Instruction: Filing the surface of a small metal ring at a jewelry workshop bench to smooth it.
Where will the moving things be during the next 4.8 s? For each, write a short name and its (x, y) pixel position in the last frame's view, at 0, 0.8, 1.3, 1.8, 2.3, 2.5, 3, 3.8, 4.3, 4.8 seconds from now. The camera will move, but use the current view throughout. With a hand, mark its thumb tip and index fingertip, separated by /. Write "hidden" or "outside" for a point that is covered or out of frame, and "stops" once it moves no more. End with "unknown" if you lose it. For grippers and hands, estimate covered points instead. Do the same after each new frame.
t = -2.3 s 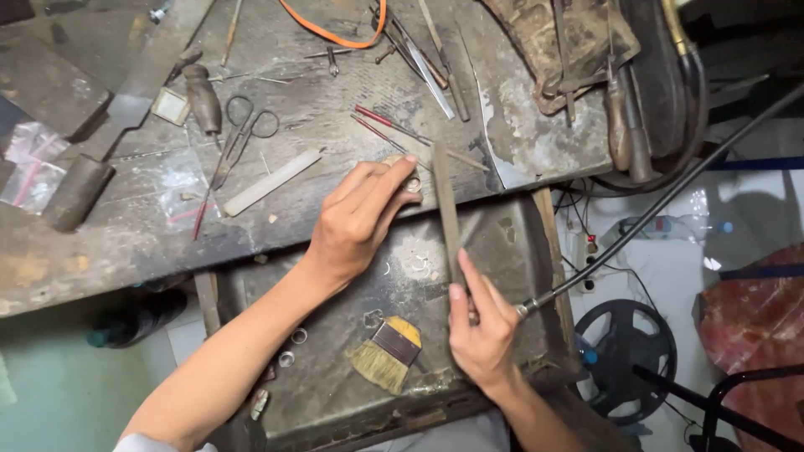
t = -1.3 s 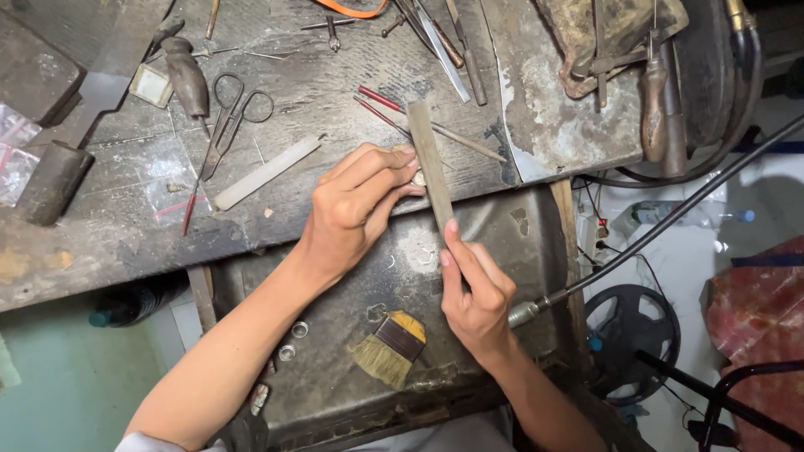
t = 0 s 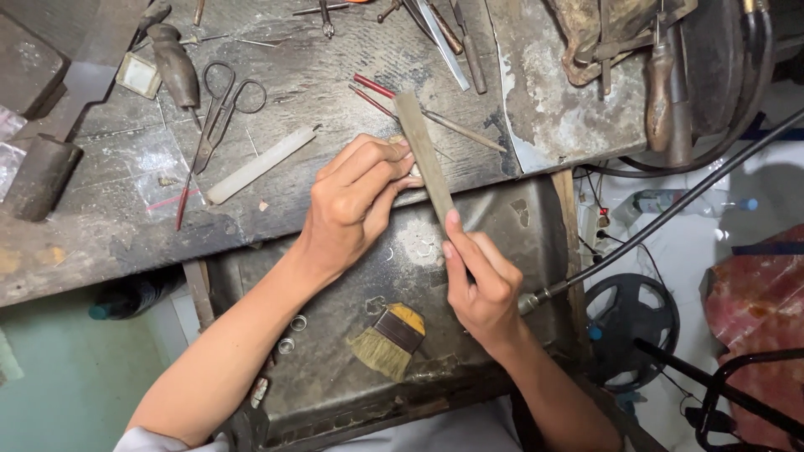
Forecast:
large flat metal file: (436, 186) (448, 230) (412, 124) (449, 236) (416, 130) (431, 133) (441, 202) (448, 222) (432, 123) (446, 208)
right hand: (449, 244)/(444, 220) (456, 280)/(455, 256) (438, 202)/(433, 174) (455, 286)/(456, 263) (440, 211)/(437, 183) (448, 213)/(445, 184) (451, 256)/(451, 232) (453, 270)/(454, 248) (450, 207)/(447, 178) (456, 262)/(455, 238)

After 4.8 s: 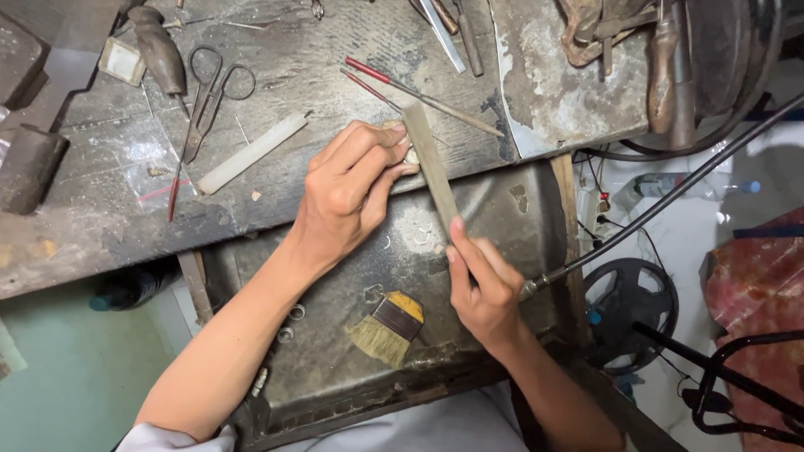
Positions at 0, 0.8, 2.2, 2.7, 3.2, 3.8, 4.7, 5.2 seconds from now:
large flat metal file: (442, 195) (444, 226) (418, 123) (438, 195) (450, 176) (413, 126) (413, 125) (438, 199)
right hand: (453, 249)/(452, 225) (451, 272)/(450, 249) (443, 204)/(439, 177) (449, 250)/(449, 227) (463, 242)/(461, 216) (439, 204)/(436, 175) (442, 205)/(435, 176) (449, 252)/(448, 226)

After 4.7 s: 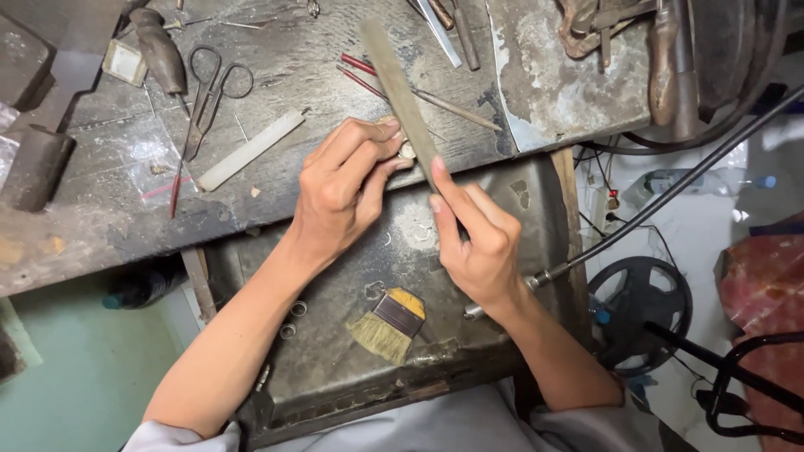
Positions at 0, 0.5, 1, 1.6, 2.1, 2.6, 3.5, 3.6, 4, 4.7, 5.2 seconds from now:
large flat metal file: (408, 117) (436, 191) (450, 191) (419, 125) (427, 162) (441, 219) (450, 217) (447, 214) (434, 201) (432, 181) (404, 108)
right hand: (439, 197)/(431, 168) (447, 245)/(446, 218) (457, 253)/(457, 228) (440, 205)/(436, 175) (440, 228)/(440, 201) (448, 270)/(448, 244) (455, 276)/(464, 249) (452, 276)/(461, 247) (444, 259)/(443, 232) (448, 243)/(445, 217) (432, 193)/(425, 159)

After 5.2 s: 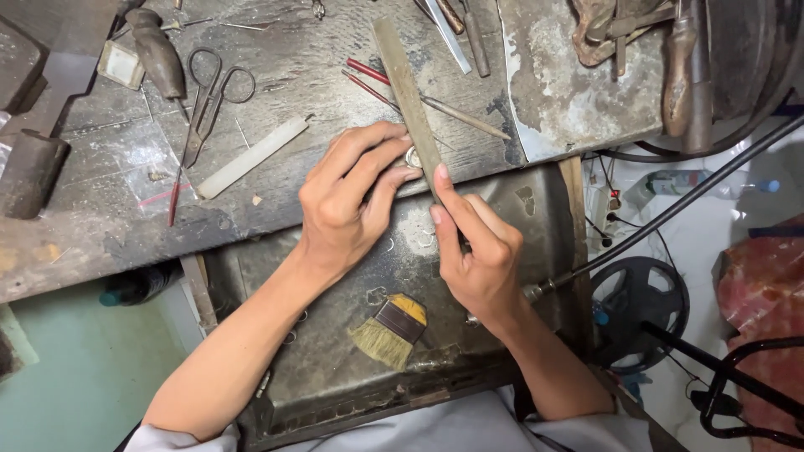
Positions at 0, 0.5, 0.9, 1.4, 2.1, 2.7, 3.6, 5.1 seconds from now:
large flat metal file: (415, 118) (465, 174) (444, 209) (411, 110) (440, 193) (434, 135) (402, 104) (448, 227)
left hand: (417, 162)/(412, 146) (418, 167)/(414, 154) (410, 167)/(410, 154) (414, 166)/(411, 151) (405, 167)/(407, 151) (408, 171)/(408, 152) (402, 168)/(404, 154) (401, 169)/(407, 153)
right hand: (441, 205)/(434, 171) (474, 254)/(473, 223) (455, 270)/(457, 240) (438, 195)/(436, 159) (453, 260)/(456, 226) (448, 218)/(455, 185) (428, 193)/(429, 158) (456, 283)/(461, 257)

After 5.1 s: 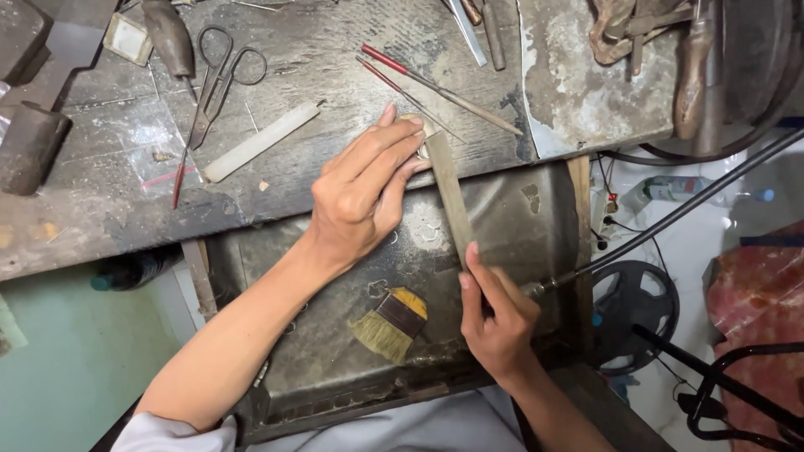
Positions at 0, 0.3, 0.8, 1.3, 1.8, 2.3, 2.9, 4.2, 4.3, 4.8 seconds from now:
large flat metal file: (457, 218) (428, 114) (460, 217) (427, 99) (458, 223) (430, 115) (450, 188) (427, 99) (449, 133) (444, 165)
right hand: (464, 275)/(470, 249) (448, 194)/(453, 160) (465, 278)/(474, 251) (450, 189)/(452, 154) (464, 280)/(469, 254) (454, 199)/(458, 162) (459, 251)/(467, 219) (446, 191)/(453, 154) (462, 216)/(471, 181) (458, 234)/(463, 200)

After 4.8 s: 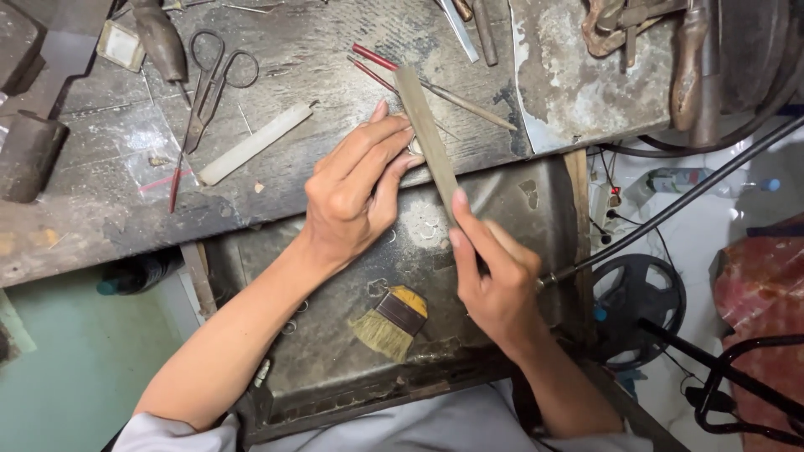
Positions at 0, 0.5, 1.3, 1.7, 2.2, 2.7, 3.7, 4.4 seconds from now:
large flat metal file: (437, 161) (452, 164) (459, 117) (454, 192) (464, 145) (440, 153) (472, 136) (492, 245)
small silver ring: (416, 144) (419, 147) (420, 148) (417, 144) (421, 149) (418, 146) (422, 146) (397, 163)
left hand: (409, 151)/(411, 135) (412, 155)/(413, 136) (414, 155)/(414, 139) (413, 154)/(413, 135) (415, 155)/(415, 138) (411, 154)/(413, 135) (425, 155)/(420, 137) (393, 173)/(398, 152)
right hand: (453, 230)/(458, 195) (467, 237)/(474, 204) (465, 200)/(476, 166) (464, 256)/(466, 225) (474, 219)/(479, 186) (457, 226)/(460, 190) (476, 211)/(468, 177) (490, 297)/(514, 262)

